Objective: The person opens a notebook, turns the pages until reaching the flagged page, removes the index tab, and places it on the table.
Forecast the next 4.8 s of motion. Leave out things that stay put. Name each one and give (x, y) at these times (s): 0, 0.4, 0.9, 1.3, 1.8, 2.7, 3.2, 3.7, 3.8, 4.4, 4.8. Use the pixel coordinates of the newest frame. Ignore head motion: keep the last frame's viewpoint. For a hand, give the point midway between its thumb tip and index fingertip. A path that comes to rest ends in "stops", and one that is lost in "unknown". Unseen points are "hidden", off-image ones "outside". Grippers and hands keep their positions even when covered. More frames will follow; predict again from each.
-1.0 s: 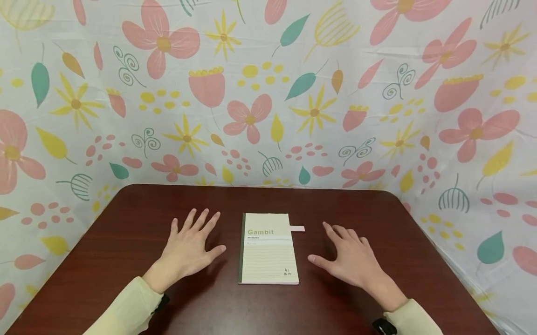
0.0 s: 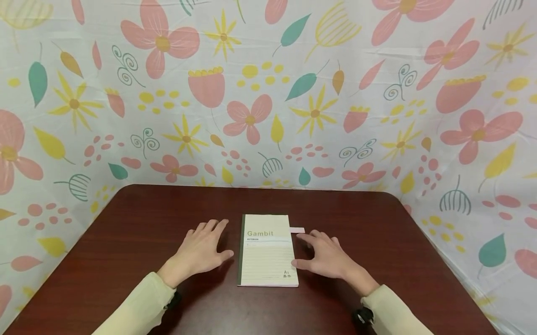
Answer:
cream Gambit notebook: (268, 249) (268, 249) (267, 249) (267, 248) (267, 248) (265, 247) (261, 247) (260, 248) (259, 248) (250, 247) (242, 247)
left hand: (238, 236) (240, 238) (240, 239) (241, 239) (242, 239) (239, 235) (233, 222) (228, 217) (227, 216) (220, 210) (215, 213)
right hand: (303, 249) (299, 249) (298, 248) (298, 240) (297, 236) (286, 224) (269, 222) (253, 225) (251, 226) (239, 235) (237, 242)

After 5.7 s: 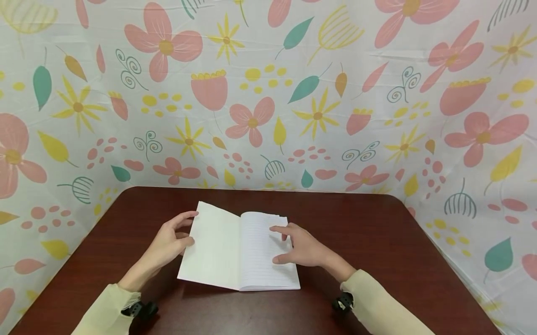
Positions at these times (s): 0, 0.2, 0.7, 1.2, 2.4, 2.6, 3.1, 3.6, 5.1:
left hand: (204, 226) (204, 229) (202, 234) stops
right hand: (279, 245) (288, 250) (291, 256) (290, 257) (287, 259) (288, 257) (285, 254) (286, 246) (262, 238)

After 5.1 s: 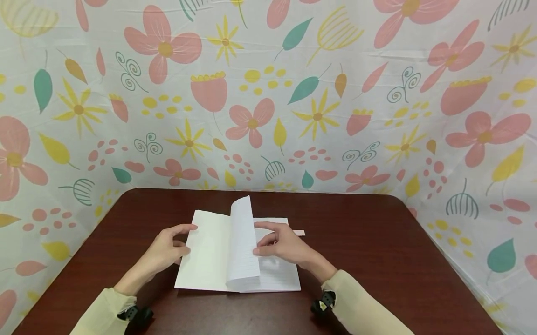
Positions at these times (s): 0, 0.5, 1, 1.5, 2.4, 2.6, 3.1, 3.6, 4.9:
right hand: (262, 239) (244, 239) (232, 242) (224, 246) (230, 255) (246, 253) (283, 245) (300, 251) (301, 262)

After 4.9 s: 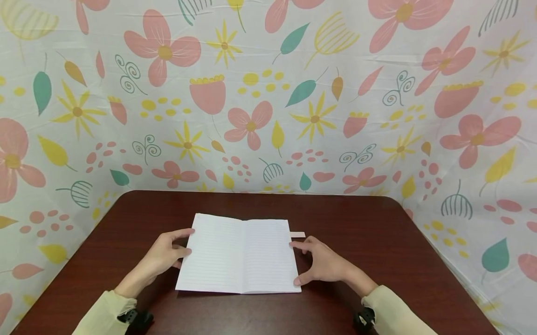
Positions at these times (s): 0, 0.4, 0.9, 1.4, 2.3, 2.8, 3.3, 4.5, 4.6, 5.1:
right hand: (299, 262) (299, 264) (298, 262) (295, 260) (294, 246) (291, 238) (282, 235) (247, 236) (245, 236) (231, 240)

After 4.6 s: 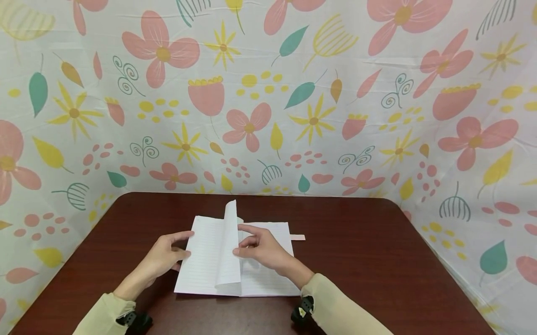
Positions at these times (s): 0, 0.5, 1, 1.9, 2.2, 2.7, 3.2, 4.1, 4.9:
right hand: (243, 238) (230, 242) (222, 245) (216, 249) (224, 247) (258, 241) (288, 243) (302, 259) (301, 261)

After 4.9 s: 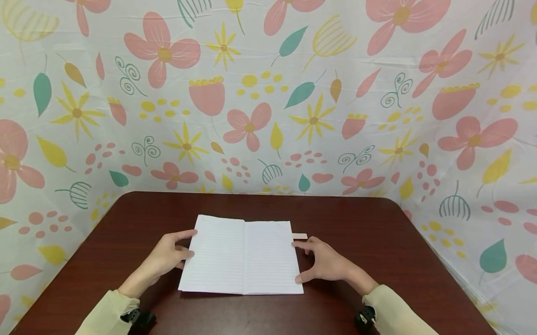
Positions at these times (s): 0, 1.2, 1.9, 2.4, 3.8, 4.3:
right hand: (301, 260) (298, 258) (295, 255) (294, 249) (277, 234) (261, 233)

